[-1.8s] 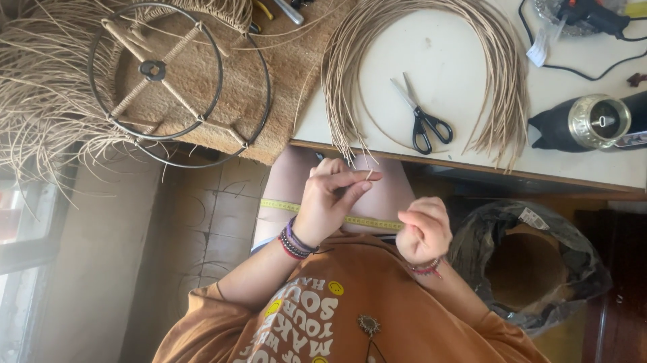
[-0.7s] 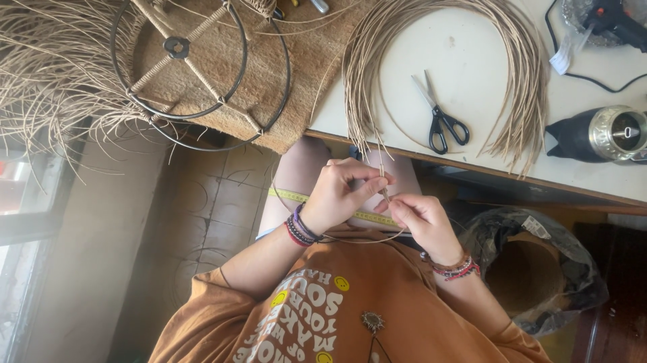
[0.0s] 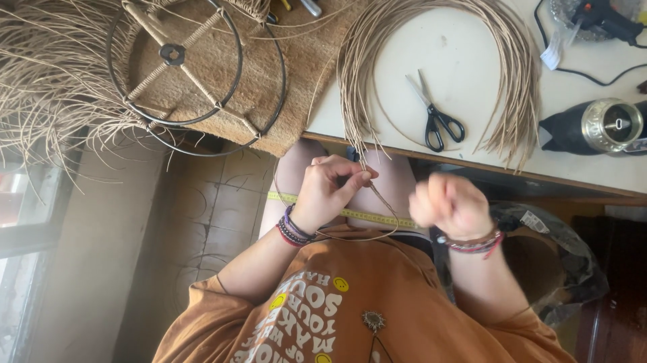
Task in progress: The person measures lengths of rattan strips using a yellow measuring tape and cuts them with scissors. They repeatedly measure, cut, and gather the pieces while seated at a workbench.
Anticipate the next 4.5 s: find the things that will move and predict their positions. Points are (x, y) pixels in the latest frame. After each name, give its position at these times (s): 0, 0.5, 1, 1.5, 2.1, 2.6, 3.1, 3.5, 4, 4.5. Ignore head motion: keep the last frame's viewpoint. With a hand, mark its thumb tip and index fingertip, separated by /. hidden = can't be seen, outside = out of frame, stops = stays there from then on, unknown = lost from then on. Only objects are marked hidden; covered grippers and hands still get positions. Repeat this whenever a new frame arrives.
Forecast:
black-handled scissors: (434, 113) (434, 113) (434, 113) (434, 113) (434, 113) (434, 113) (434, 113) (434, 114) (458, 129) (384, 197)
small bunch of rattan strips: (378, 194) (361, 170) (382, 207) (369, 202) (361, 206) (354, 203) (383, 187) (348, 164) (340, 160) (359, 184)
left hand: (370, 173)/(370, 180) (320, 142)/(322, 142) (375, 212)/(372, 212) (385, 225)/(380, 169) (361, 215)/(353, 170) (334, 204)/(334, 203) (375, 196)/(374, 197) (345, 167)/(345, 180) (332, 163)/(337, 178) (363, 186)/(365, 196)
right hand: (447, 184)/(445, 216) (399, 190)/(396, 198) (401, 209)/(398, 214) (395, 203)/(387, 203) (396, 206)/(390, 207) (425, 196)/(419, 203) (409, 182)/(412, 184) (439, 141)/(449, 118) (454, 160)/(455, 132) (373, 232)/(373, 208)

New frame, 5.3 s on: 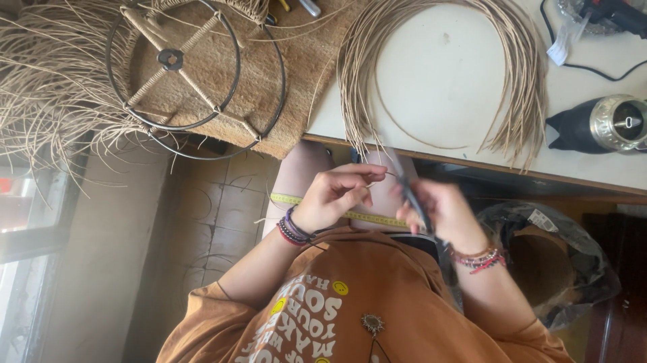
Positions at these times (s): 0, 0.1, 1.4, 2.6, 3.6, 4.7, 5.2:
black-handled scissors: (407, 192) (423, 164) (431, 115) stops
small bunch of rattan strips: (364, 185) (362, 186) (372, 164) (383, 196) (376, 202) (368, 202) (361, 190)
left hand: (365, 191)/(368, 206) (363, 192)/(367, 207) (370, 161)/(384, 163) (380, 207)/(380, 199) (381, 219)/(374, 209) (357, 207)/(347, 211) (364, 192)/(360, 201)
right hand: (397, 215)/(394, 197) (408, 190)/(414, 173) (383, 180)/(369, 187) (397, 199)/(394, 206) (391, 212)/(381, 209) (409, 200)/(398, 192) (431, 139)/(437, 126)

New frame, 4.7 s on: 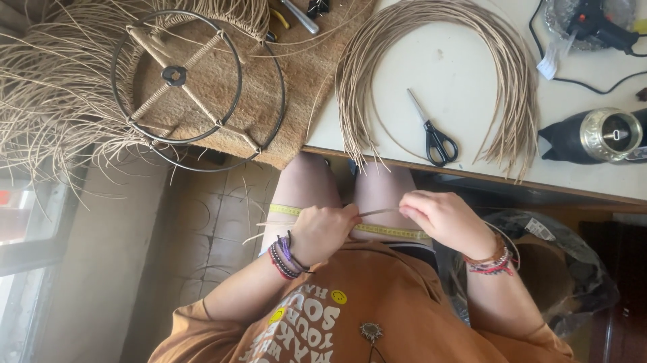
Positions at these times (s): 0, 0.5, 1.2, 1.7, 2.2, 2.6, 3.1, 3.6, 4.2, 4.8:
black-handled scissors: (430, 129) (429, 130) (435, 170) (397, 214) (392, 223) (421, 163) (417, 123) stops
small bunch of rattan strips: (366, 213) (360, 201) (341, 188) (361, 200) (374, 219) (367, 210) (360, 210) (358, 165) (378, 178) (364, 190)
left hand: (356, 218)/(346, 222) (363, 203)/(358, 212) (343, 190)/(343, 197) (361, 199)/(362, 212) (371, 222)/(368, 242) (364, 216)/(364, 232) (357, 215)/(358, 230) (357, 171)/(374, 172) (377, 179)/(389, 181) (334, 183)/(238, 176)
right hand: (407, 211)/(396, 203) (428, 151)/(433, 138) (419, 203)/(423, 177) (393, 254)/(385, 224) (392, 254)/(382, 241) (410, 198)/(417, 171) (422, 149)/(415, 140) (382, 195)/(375, 194) (379, 191)/(371, 190) (401, 208)/(399, 217)

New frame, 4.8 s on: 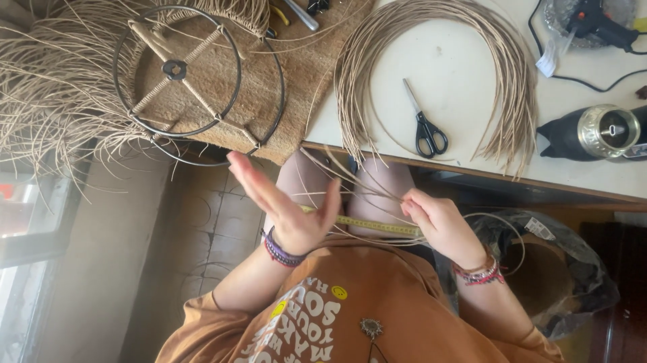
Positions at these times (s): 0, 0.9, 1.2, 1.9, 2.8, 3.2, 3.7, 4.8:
black-handled scissors: (422, 121) (422, 121) (422, 121) (422, 121) (426, 121) (438, 139) (451, 114) (394, 210)
small bunch of rattan strips: (369, 187) (319, 188) (339, 215) (325, 193) (353, 184) (347, 175) (349, 182) (362, 188)
left hand: (341, 177)/(247, 168) (253, 181)/(247, 192) (398, 232)/(390, 184) (277, 193)/(273, 192) (359, 189)/(354, 198) (345, 180)/(343, 191) (350, 184)/(347, 196) (361, 192)/(359, 196)
right hand: (406, 204)/(404, 214) (453, 214)/(453, 218) (389, 212)/(390, 208) (461, 205)/(462, 213) (429, 146)/(438, 127) (441, 153)/(448, 146) (453, 126)/(442, 126) (397, 245)/(377, 226)

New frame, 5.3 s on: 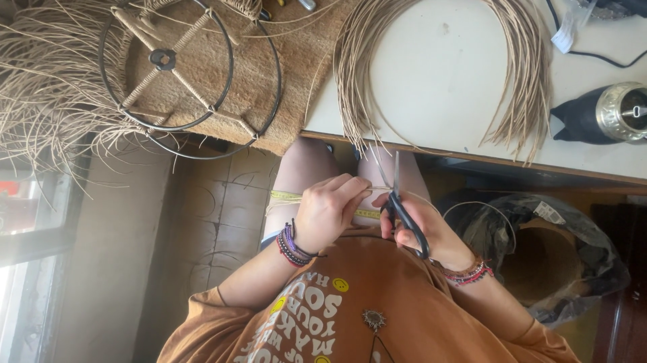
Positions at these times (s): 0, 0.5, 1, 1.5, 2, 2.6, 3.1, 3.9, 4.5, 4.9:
black-handled scissors: (394, 200) (397, 205) (440, 109) stops
small bunch of rattan strips: (366, 189) (375, 204) (363, 174) (352, 166) (364, 155) (378, 161) (358, 184) (317, 191) (353, 197) (331, 182)
left hand: (367, 191)/(364, 194) (371, 208)/(378, 230) (360, 180)/(368, 198) (348, 173)/(358, 192) (366, 159)/(382, 157) (368, 158)/(385, 164) (335, 152)/(248, 136) (260, 183)/(266, 191) (334, 202)/(342, 200) (274, 180)/(278, 182)
right hand: (394, 237)/(375, 209) (412, 236)/(381, 224) (441, 134)/(452, 114) (402, 178)/(392, 196) (374, 186)/(368, 191) (380, 169)/(364, 171) (403, 203)/(402, 216) (447, 215)/(460, 224) (413, 207)/(432, 211) (480, 197)/(484, 212)

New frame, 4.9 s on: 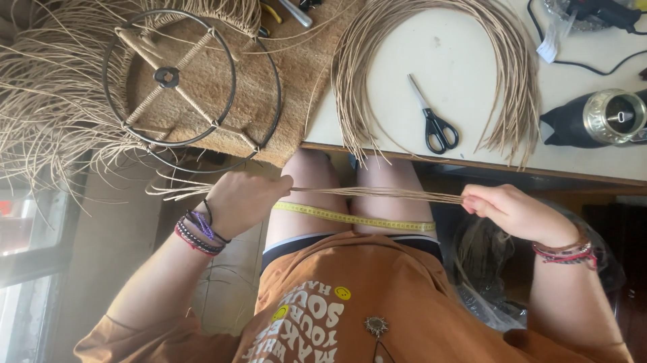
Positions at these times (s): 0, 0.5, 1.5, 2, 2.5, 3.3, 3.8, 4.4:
black-handled scissors: (429, 116) (429, 116) (447, 138) (387, 202) (387, 203) (425, 110) stops
small bunch of rattan strips: (323, 191) (357, 215) (338, 171) (356, 190) (363, 199) (357, 193) (342, 160) (363, 170)
left hand: (268, 190)/(272, 192) (403, 221)/(399, 188) (339, 177)/(336, 191) (357, 193)/(350, 200) (361, 207)/(360, 225) (356, 199)/(357, 223) (342, 160)/(359, 178) (373, 171)/(389, 186)
right hand: (469, 202)/(474, 216) (400, 209)/(393, 202) (427, 176)/(437, 149) (387, 240)/(375, 214) (392, 228)/(385, 231) (432, 132)/(439, 118) (377, 203)/(370, 208) (366, 189)/(365, 190)

